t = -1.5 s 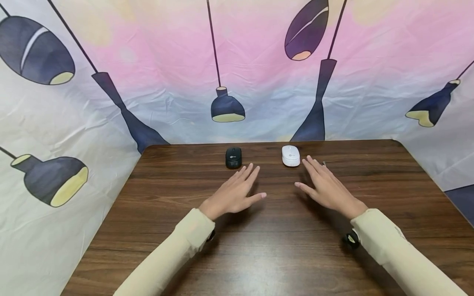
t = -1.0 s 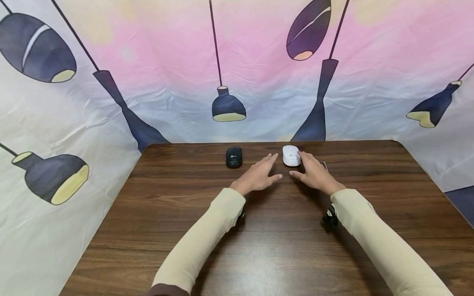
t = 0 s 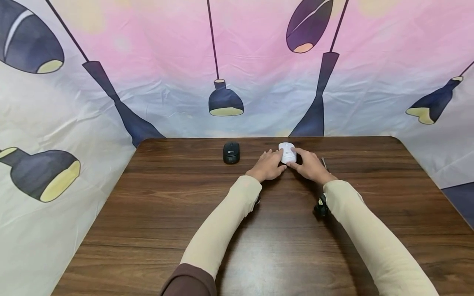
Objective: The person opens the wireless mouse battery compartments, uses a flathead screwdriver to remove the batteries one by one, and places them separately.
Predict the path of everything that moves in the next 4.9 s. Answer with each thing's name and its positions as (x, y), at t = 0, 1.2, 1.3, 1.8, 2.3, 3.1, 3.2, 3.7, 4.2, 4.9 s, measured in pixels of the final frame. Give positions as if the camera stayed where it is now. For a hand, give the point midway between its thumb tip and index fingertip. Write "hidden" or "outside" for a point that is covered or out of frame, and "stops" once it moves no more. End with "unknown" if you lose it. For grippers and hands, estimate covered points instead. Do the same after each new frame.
white wireless mouse: (287, 153) (281, 164) (280, 165) (277, 171) (276, 175) (275, 179) stops
left hand: (279, 157) (270, 168) (270, 169) (266, 177) (266, 181) (263, 187) (264, 186) (263, 190) (263, 184) (264, 179)
right hand: (285, 155) (279, 167) (278, 168) (275, 174) (274, 178) (273, 184) (273, 183) (273, 184) (272, 185) (272, 181)

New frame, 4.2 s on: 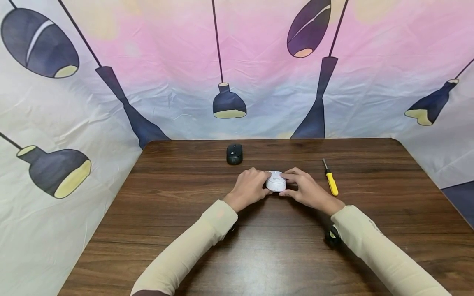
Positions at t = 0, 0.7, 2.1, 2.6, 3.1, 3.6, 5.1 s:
left hand: (266, 184) (267, 179) (266, 172) (265, 172) (265, 172) (265, 173) (265, 181)
right hand: (274, 185) (275, 180) (273, 171) (272, 170) (271, 175) stops

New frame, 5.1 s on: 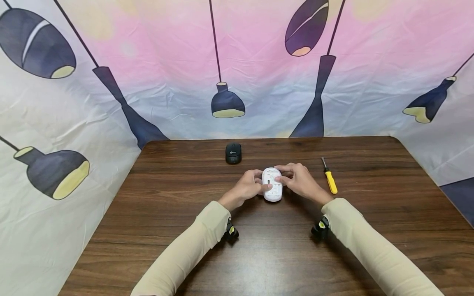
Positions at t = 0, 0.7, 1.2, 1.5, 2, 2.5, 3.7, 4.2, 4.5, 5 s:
white battery cover: (274, 173) (274, 171) (275, 168) (277, 163) (285, 159) stops
dark blue battery: hidden (277, 185) (278, 184) (279, 183) (278, 181) (278, 180) (275, 178) (273, 177) stops
right hand: (270, 174) (272, 174) (273, 171) (275, 165) (282, 160) (285, 159) (285, 154) (293, 146) (303, 147) (320, 161)

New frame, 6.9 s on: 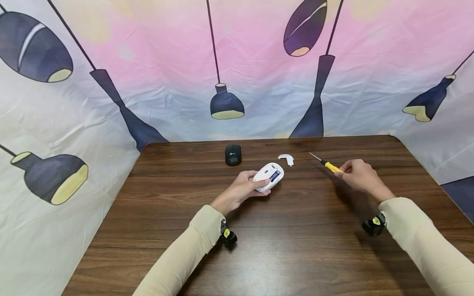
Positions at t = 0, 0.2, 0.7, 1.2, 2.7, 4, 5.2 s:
yellow-handled screwdriver: (328, 165) (327, 162) (321, 159) (312, 157) (294, 168) (302, 170) (303, 180)
right hand: (333, 175) (333, 170) (329, 159) (318, 153) (295, 164) (311, 170) (309, 183)

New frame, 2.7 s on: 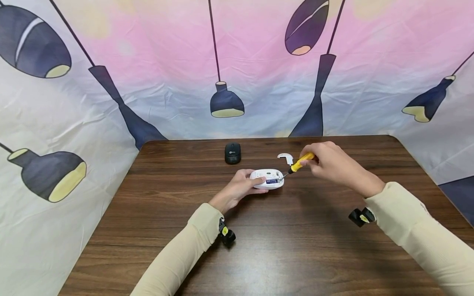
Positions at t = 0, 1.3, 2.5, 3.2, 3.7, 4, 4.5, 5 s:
yellow-handled screwdriver: (295, 167) (303, 170) (303, 180) (303, 182) stops
right hand: (295, 163) (311, 169) (308, 182) (306, 185) stops

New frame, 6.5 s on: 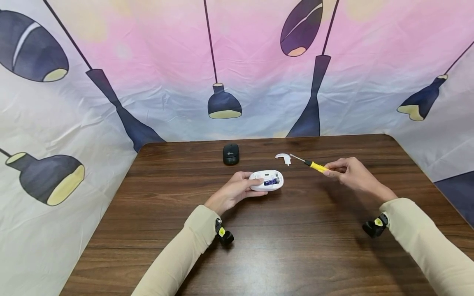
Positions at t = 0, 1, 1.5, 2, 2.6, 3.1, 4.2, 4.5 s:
yellow-handled screwdriver: (312, 164) (333, 162) (334, 167) stops
right hand: (320, 172) (335, 174) (333, 180) (330, 183) (329, 183) (331, 179) (284, 178) (277, 179)

